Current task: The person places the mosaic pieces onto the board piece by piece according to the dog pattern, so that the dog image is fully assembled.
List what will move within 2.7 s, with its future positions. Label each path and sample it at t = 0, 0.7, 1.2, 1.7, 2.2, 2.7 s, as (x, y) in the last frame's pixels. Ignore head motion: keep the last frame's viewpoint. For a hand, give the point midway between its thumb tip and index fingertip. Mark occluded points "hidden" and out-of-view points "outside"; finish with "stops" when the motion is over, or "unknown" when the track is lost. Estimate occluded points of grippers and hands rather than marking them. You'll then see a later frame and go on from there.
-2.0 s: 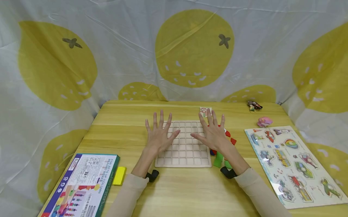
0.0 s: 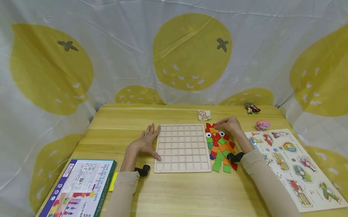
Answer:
red quarter-circle tile: (214, 125) (216, 126) (216, 125) (208, 123) (180, 126) (181, 127)
right hand: (213, 126) (215, 125) (213, 126) (203, 125) (176, 128) (177, 128)

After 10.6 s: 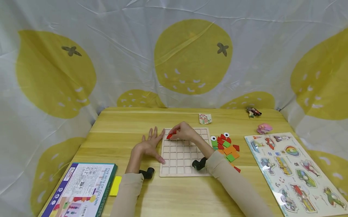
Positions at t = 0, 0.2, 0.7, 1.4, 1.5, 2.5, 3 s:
white eye tile: (226, 135) (226, 135) (226, 135) (226, 135) (226, 135) (226, 133) (223, 129)
right hand: (167, 137) (164, 137) (165, 137) (197, 129) (211, 129) (222, 130) (220, 131)

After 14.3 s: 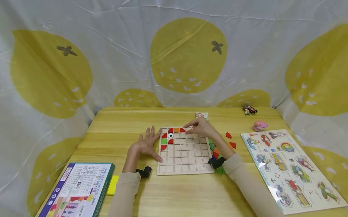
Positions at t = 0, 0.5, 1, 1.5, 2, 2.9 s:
red quarter-circle tile: (228, 135) (228, 134) (226, 132) (225, 131) (223, 133) (219, 130)
right hand: (183, 132) (223, 134) (223, 133) (223, 133) (221, 133) (217, 132)

